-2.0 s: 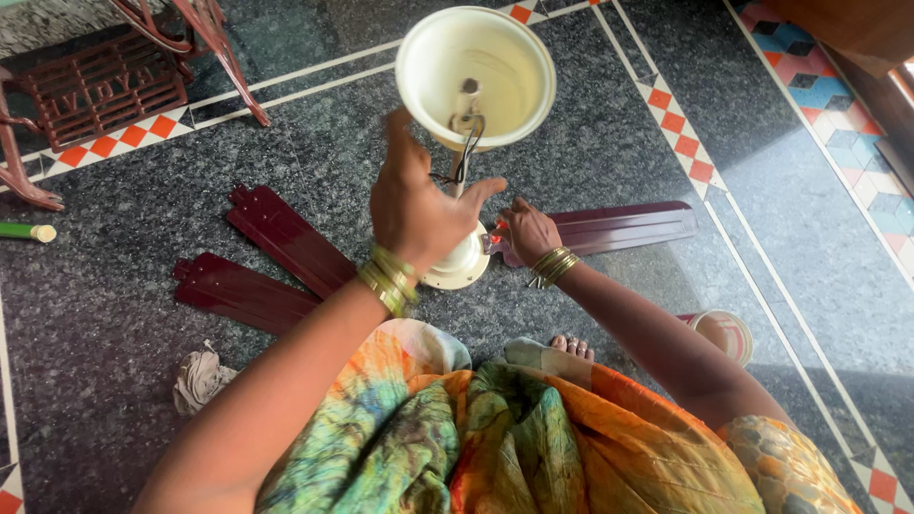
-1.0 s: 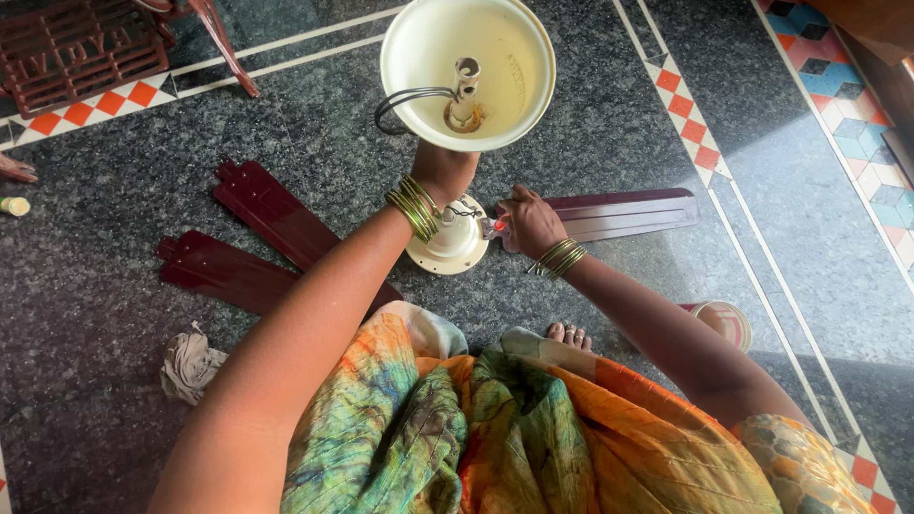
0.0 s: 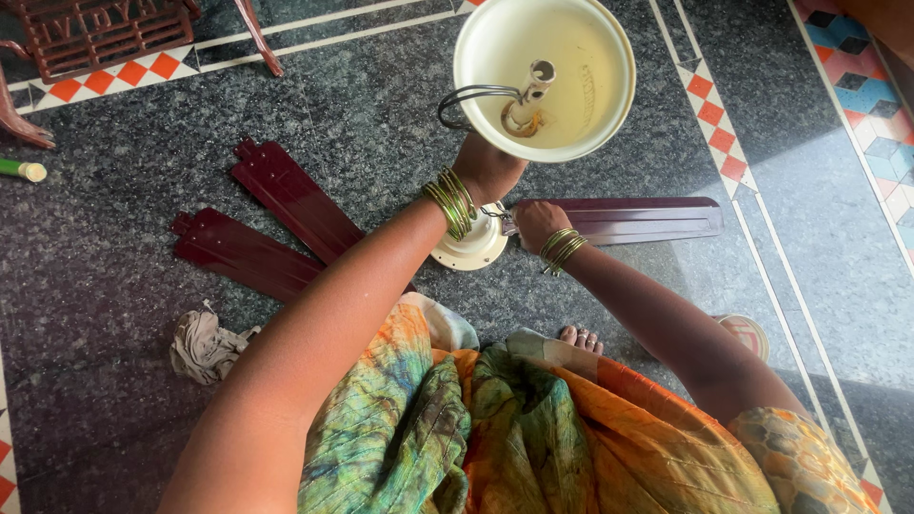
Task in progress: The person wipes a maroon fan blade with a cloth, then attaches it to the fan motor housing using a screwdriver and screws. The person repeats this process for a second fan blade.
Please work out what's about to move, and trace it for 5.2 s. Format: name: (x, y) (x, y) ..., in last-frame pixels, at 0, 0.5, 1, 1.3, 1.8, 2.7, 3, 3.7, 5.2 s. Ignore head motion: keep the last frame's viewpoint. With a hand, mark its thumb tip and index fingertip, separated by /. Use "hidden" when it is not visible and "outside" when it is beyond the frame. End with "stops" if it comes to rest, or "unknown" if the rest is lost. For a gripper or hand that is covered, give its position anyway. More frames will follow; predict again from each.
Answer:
left hand: (530, 141)/(531, 131) (530, 140)/(534, 133) (535, 146)/(539, 133) (532, 146)/(536, 132) (534, 146)/(539, 131) (540, 159)/(550, 135) (532, 155)/(539, 141) (533, 147)/(540, 131) (524, 150)/(531, 132)

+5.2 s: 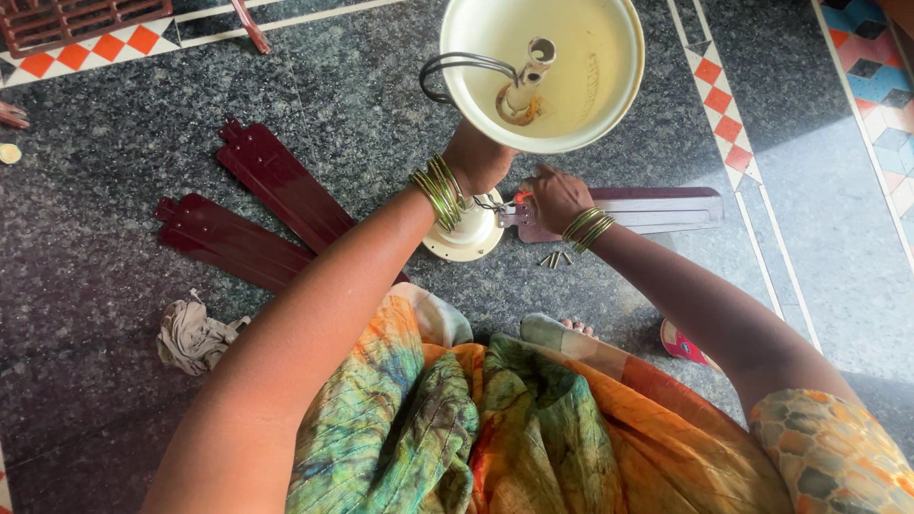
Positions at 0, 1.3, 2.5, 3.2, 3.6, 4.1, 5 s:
right hand: (530, 200)/(525, 190) (529, 191)/(521, 181) (525, 203)/(528, 193) (527, 192)/(525, 171) (521, 199)/(525, 187) (517, 187)/(523, 187) (517, 203)/(530, 206)

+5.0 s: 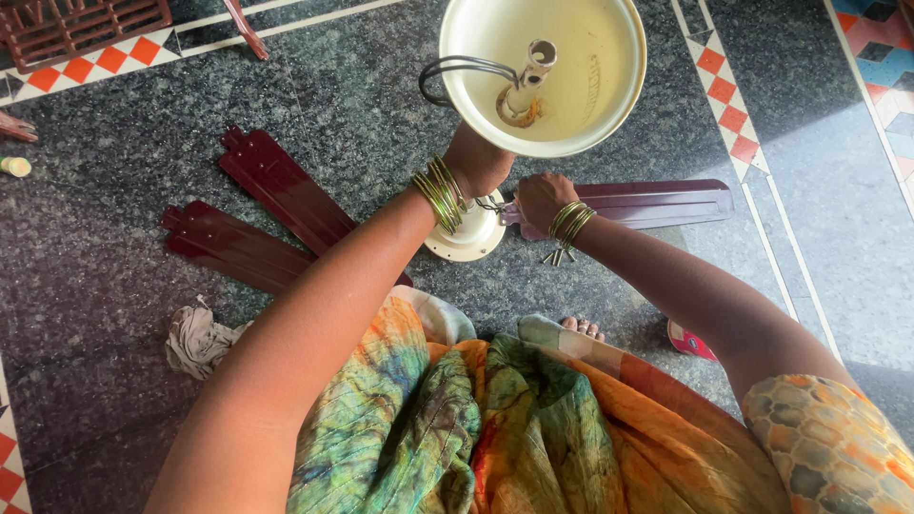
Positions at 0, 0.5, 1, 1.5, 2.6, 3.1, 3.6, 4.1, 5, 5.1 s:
left hand: (526, 135)/(534, 117) (525, 133)/(532, 123) (524, 140)/(534, 124) (525, 142)/(535, 123) (525, 139)/(534, 126) (528, 139)/(535, 126) (530, 143)/(537, 130) (527, 146)/(537, 131) (511, 151)/(522, 135) (512, 152)/(523, 134)
right hand: (518, 199)/(530, 201) (517, 201)/(521, 187) (526, 209)/(528, 199) (512, 212)/(534, 209) (527, 197)/(526, 185) (511, 189)/(530, 192) (510, 192)/(518, 166) (513, 191)/(524, 189) (514, 194)/(513, 184) (520, 197)/(521, 190)

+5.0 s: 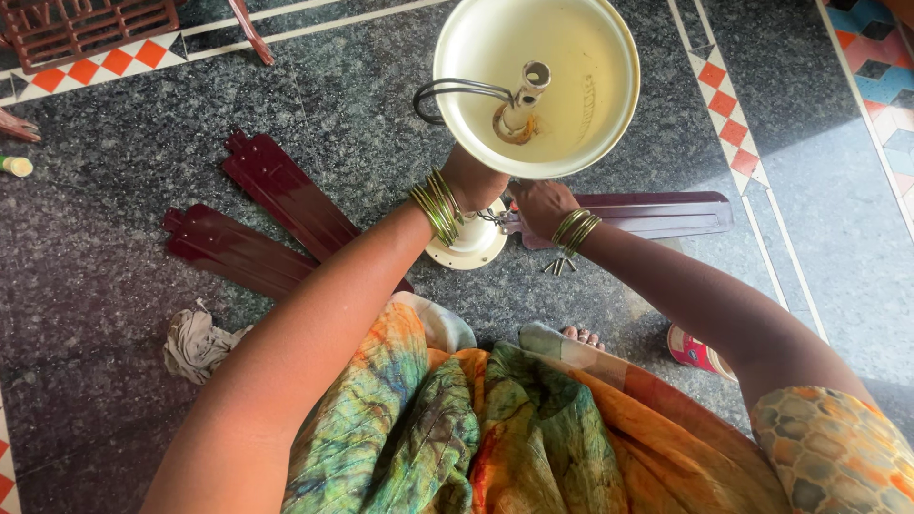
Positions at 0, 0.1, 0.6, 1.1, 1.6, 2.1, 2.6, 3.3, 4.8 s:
cream fan motor with downrod and canopy: (470, 237) (469, 237) (470, 234) (454, 234) (463, 208) (463, 208) (463, 208) (463, 208) (462, 186)
red-handled screwdriver: (514, 207) (513, 207) (537, 214) (566, 221) (760, 391) (633, 394) (508, 304) (507, 162) (490, 128)
maroon fan blade: (296, 201) (296, 201) (296, 201) (296, 201) (296, 201) (296, 201) (316, 213) (306, 216) (334, 301)
left hand: (517, 158)/(527, 141) (517, 158)/(528, 140) (519, 154)/(526, 142) (503, 195)/(492, 132) (452, 290)/(438, 272) (468, 396)/(479, 377) (318, 213)/(306, 209) (293, 221)/(290, 227) (353, 333)/(347, 316)
right hand: (518, 199)/(518, 189) (524, 202)/(525, 196) (539, 221)/(538, 212) (566, 224)/(578, 219) (753, 420)/(767, 367) (638, 424)/(651, 394) (511, 315)/(524, 298) (475, 191)/(479, 147) (449, 118)/(472, 137)

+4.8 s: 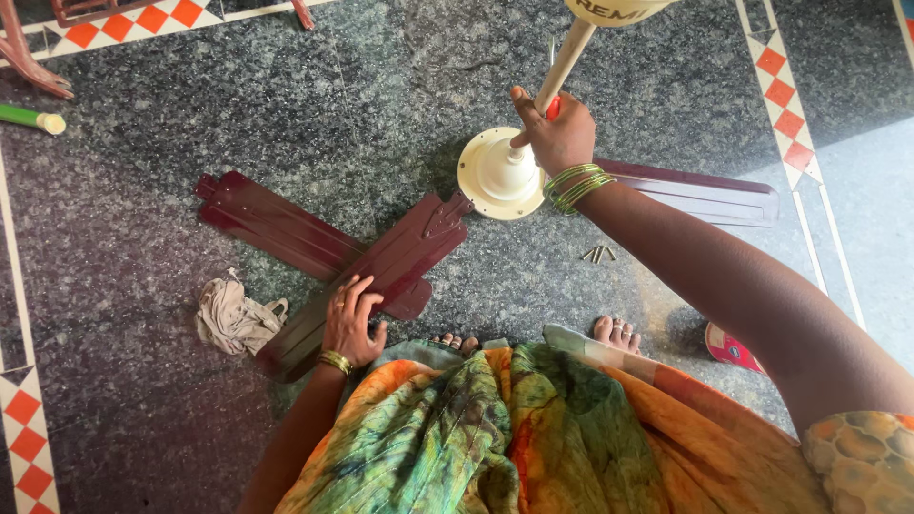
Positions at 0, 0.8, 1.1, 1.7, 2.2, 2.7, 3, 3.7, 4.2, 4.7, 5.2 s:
red-handled screwdriver: (553, 107) (546, 110) (545, 113) (546, 115) (545, 121) (545, 120) (546, 117) (545, 121) (541, 122) (542, 127) (587, 154)
maroon fan blade: (374, 281) (372, 294) (383, 294) (382, 294) (382, 296) (383, 295) (382, 296) (383, 295) (383, 296) (384, 296) (404, 313)
left hand: (383, 317)/(378, 299) (438, 274)/(435, 200) (447, 270)/(433, 197) (451, 269)/(434, 198) (451, 269)/(434, 197) (455, 270)/(435, 199) (457, 268)/(435, 199) (456, 264)/(435, 198) (459, 263)/(434, 198) (465, 262)/(435, 197) (461, 248)/(431, 180)
right hand: (512, 93)/(530, 116) (504, 102)/(518, 116) (500, 106)/(517, 118) (501, 108)/(514, 116) (501, 112)/(516, 119) (502, 114)/(515, 120) (503, 110)/(517, 118) (501, 112)/(513, 118) (499, 118)/(514, 124) (502, 118)/(528, 106) (558, 148)/(572, 152)

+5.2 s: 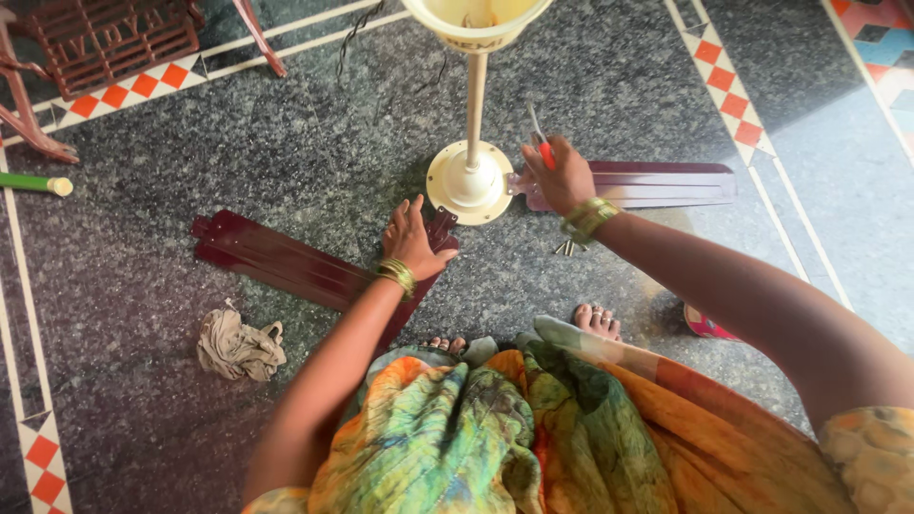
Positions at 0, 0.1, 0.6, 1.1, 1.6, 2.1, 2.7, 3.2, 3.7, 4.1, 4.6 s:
red-handled screwdriver: (546, 150) (573, 168) (618, 296) (619, 297) (623, 294) stops
maroon fan blade: (396, 307) (394, 316) (403, 322) (400, 317) (407, 312) (412, 310) (420, 306) (428, 302) stops
left hand: (452, 254)/(418, 194) (444, 256)/(422, 196) (492, 280)/(491, 236) (459, 268)/(453, 244) (455, 265)/(452, 241) (432, 239)/(412, 222) (458, 234)/(433, 208) (449, 248)/(429, 248) (450, 246)/(435, 245) stops
right hand: (527, 152)/(542, 155) (554, 171)/(562, 168) (611, 268)/(621, 270) (608, 271)/(634, 258) (585, 253)/(593, 241) (594, 253)/(598, 248) (517, 210)/(518, 212) (475, 204)/(475, 205) (471, 208)/(474, 208) stops

